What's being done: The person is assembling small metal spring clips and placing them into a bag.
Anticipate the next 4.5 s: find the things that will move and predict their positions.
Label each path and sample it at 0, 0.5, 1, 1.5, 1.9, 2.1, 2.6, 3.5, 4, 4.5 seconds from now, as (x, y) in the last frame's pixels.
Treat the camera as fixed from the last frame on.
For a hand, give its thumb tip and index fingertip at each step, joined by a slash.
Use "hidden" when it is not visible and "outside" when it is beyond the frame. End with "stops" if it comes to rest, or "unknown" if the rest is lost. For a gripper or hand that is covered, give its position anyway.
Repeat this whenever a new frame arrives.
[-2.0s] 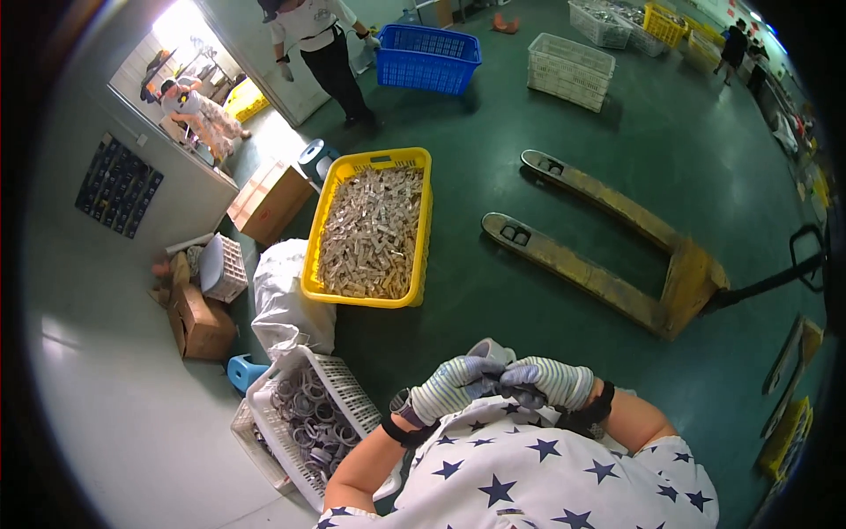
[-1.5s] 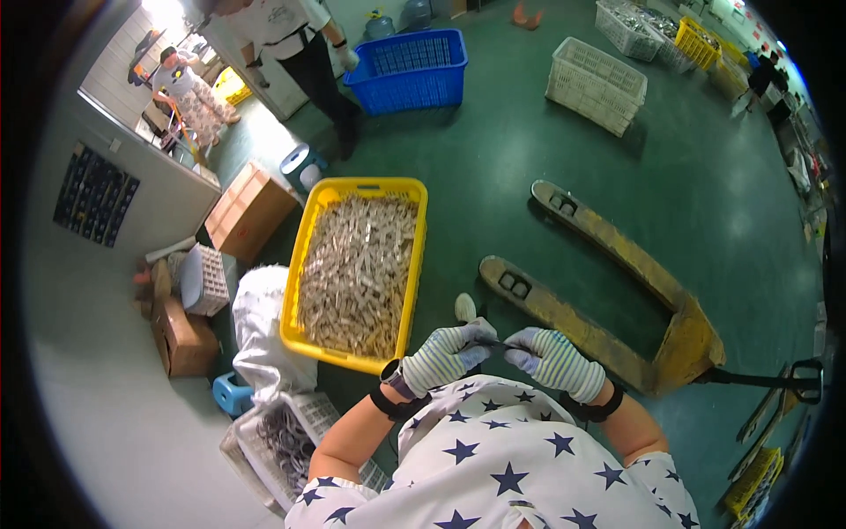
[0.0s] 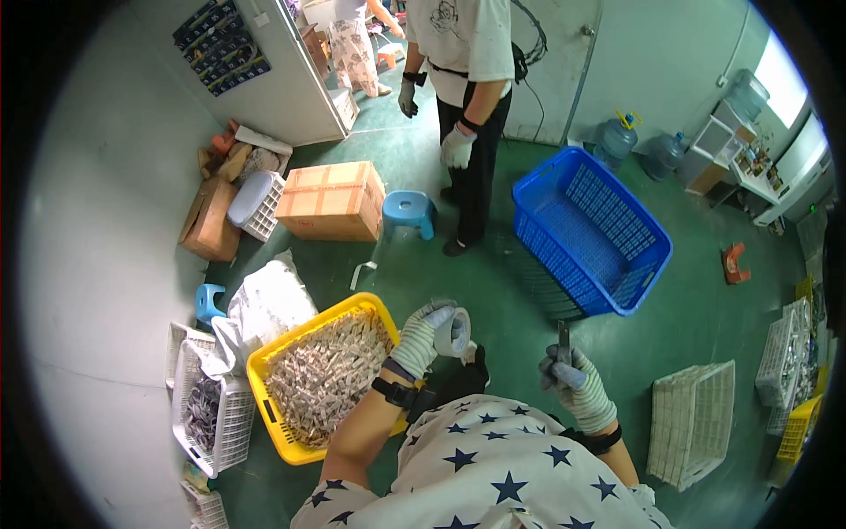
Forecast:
pale grey tape roll: (453, 332) (459, 321) (471, 344) (548, 377) (603, 384) (606, 397) (592, 387) (500, 327) (505, 319) (493, 320)
metal utility knife: (564, 343) (551, 351) (540, 358) hidden hidden hidden hidden (541, 411) (533, 395) (528, 438)
left hand: (447, 311)/(450, 307) (463, 298)/(464, 292) (493, 325)/(495, 306) (558, 378)/(565, 350) (595, 379)/(614, 356) (601, 390)/(623, 364) (594, 393)/(603, 375) (509, 333)/(503, 337) (514, 327)/(516, 328) (502, 322)/(502, 326)
right hand: (559, 366)/(552, 358) (538, 371)/(535, 364) (529, 382)/(525, 372) (545, 409)/(538, 393) (545, 420)/(537, 411) (540, 419)/(533, 411) (535, 411)/(528, 405) (530, 422)/(525, 412) (525, 413)/(521, 406) (516, 449)/(511, 444)

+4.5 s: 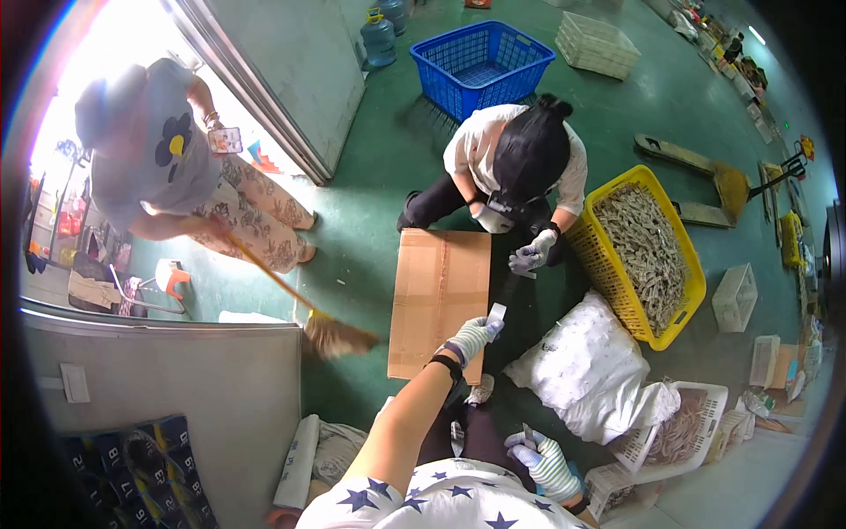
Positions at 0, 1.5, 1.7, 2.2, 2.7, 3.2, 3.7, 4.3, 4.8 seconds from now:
pale grey tape roll: (494, 320) (535, 428) (540, 437) (564, 409) (522, 410) (506, 393) (515, 400) (528, 409) (533, 406)
metal utility knife: (529, 438) (586, 470) (588, 477) (579, 471) (522, 445) (518, 444) (578, 447) (585, 427) (587, 418)
taped cardboard box: (440, 303) (440, 303) (440, 303) (440, 303) (440, 303) (440, 303) (440, 303) (440, 303) (569, 363)
left hand: (503, 323)/(503, 326) (538, 444)/(540, 445) (541, 452)/(542, 453) (564, 423)/(566, 422) (517, 422)/(521, 424) (509, 406)/(508, 407) (516, 411)/(515, 414) (521, 418)/(528, 418) (528, 416)/(531, 419)
right hand: (517, 449)/(512, 443) (568, 481)/(567, 475) (569, 486)/(567, 481) (563, 476)/(560, 470) (505, 452)/(502, 446) (504, 450)/(501, 447) (573, 450)/(570, 448) (579, 425)/(588, 426) (581, 416)/(589, 413)

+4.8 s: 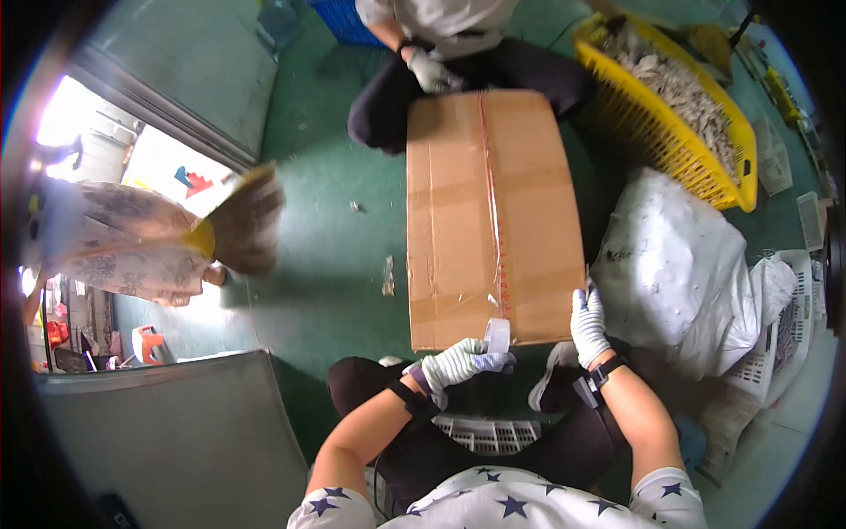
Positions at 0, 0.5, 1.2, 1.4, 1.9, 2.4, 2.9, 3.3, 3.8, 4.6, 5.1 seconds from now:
pale grey tape roll: (497, 339) (503, 347) (429, 321) (420, 313) (416, 304) (423, 325) (431, 333) (440, 323) (443, 334) (451, 346) (455, 346)
metal utility knife: (588, 287) (586, 293) (584, 300) (584, 301) (590, 299) (592, 294) (601, 292) (611, 289) (605, 285) (608, 291) hidden
taped cardboard box: (494, 216) (493, 245) (505, 264) (505, 264) (505, 264) (505, 264) (505, 264) (505, 264) (505, 264) (515, 268) (518, 274)
left hand: (505, 362)/(514, 361) (514, 354)/(518, 352) (446, 328)/(433, 311) (437, 319)/(421, 306) (426, 307)/(412, 297) (429, 324)/(438, 324) (439, 335)/(450, 333) (450, 324)/(460, 326) (459, 335)/(464, 332) (464, 357)/(462, 336) (473, 360)/(468, 339)
right hand: (579, 291)/(585, 279) (561, 301)/(562, 281) (571, 309)/(580, 287) (572, 307)/(582, 285) (575, 308)/(585, 284) (579, 307)/(588, 283) (588, 306)/(595, 284) (597, 299)/(601, 285) (598, 293)/(603, 280) (596, 296)/(600, 284) (600, 292)/(597, 294)

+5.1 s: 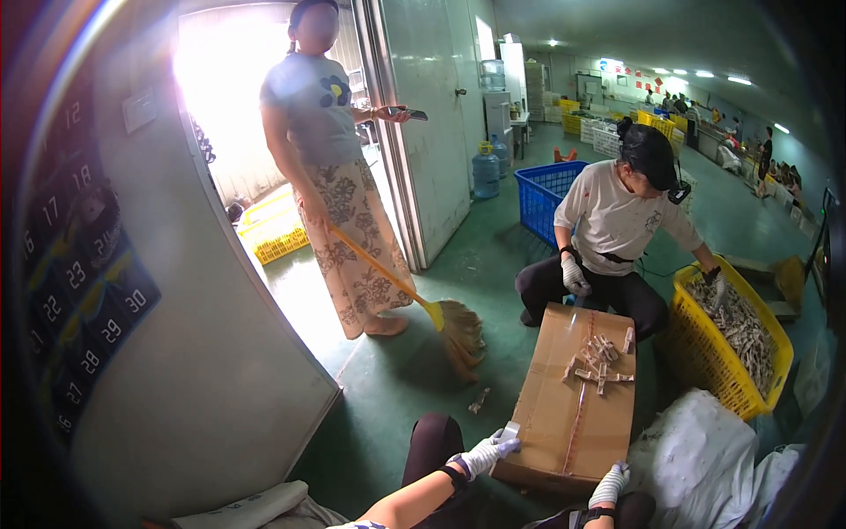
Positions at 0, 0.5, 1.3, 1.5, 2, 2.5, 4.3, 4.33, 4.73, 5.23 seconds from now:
pale grey tape roll: (510, 432) (509, 434) (519, 434) (501, 431) (511, 432) (511, 443) (501, 461) (502, 461) (501, 462) hidden
left hand: (519, 443)/(519, 436) (518, 444)/(510, 434) (528, 443)/(520, 434) (505, 442)/(500, 434) (508, 443)/(504, 429) (514, 450)/(514, 448) (506, 458)/(499, 451) (507, 456)/(499, 447) (508, 454)/(497, 442) (501, 452)/(497, 443)
right hand: (619, 463)/(616, 464) (612, 459)/(610, 460) (614, 470)/(617, 463) (598, 466)/(601, 462) (597, 468)/(601, 469) (599, 472)/(604, 467) (608, 467)/(607, 467) stops

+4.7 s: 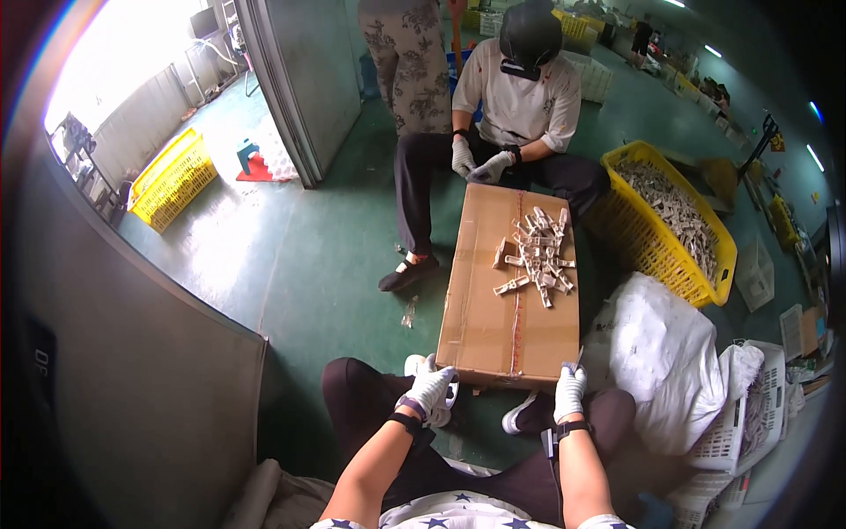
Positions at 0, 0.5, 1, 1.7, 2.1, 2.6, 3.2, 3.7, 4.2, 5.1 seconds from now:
metal utility knife: (579, 360) (573, 359) (574, 360) (567, 369) (565, 369) (561, 368) (547, 342) stops
left hand: (453, 370)/(438, 357) (445, 370)/(437, 359) (445, 368)/(444, 363) (447, 371)/(442, 362) (445, 372)/(441, 362) (443, 374)/(438, 366) (441, 376)/(435, 362) (441, 381)/(439, 356) (437, 388)/(434, 381) (434, 378)/(435, 365)
right hand: (565, 366)/(565, 367) (563, 365)/(564, 366) (564, 365)/(563, 366) (562, 370)/(568, 365) (559, 372)/(562, 368) (556, 371)/(559, 367) (574, 341)/(588, 323) (637, 413)/(646, 411) (684, 426)/(708, 416) (678, 431)/(678, 431)

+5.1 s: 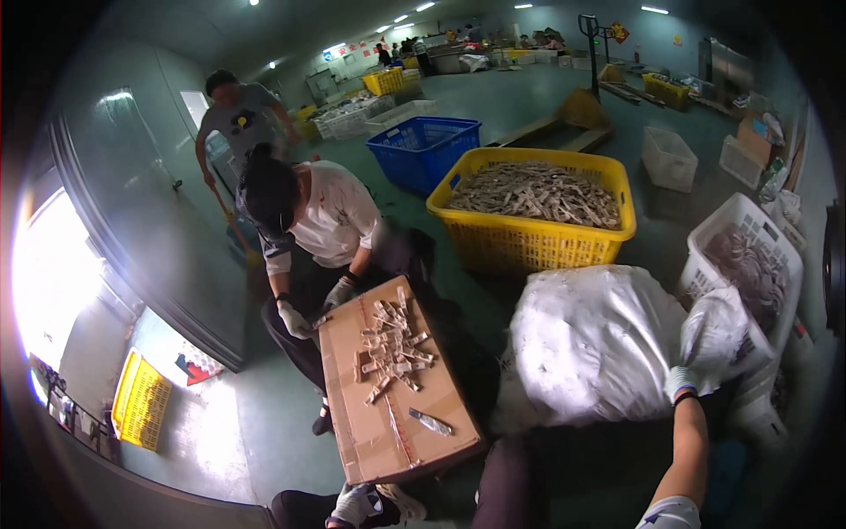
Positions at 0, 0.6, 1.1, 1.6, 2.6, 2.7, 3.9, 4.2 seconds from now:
white woven sack: (601, 345) (596, 421) (569, 473) (606, 432) (615, 412) (605, 410) (582, 369) (573, 369)
right hand: (669, 377)/(671, 376) (625, 521)/(629, 520) (588, 509)/(584, 512) (615, 427)/(623, 407) (573, 462)/(579, 450) (570, 464)/(576, 452) (581, 430)/(587, 425) (562, 421)/(561, 418)

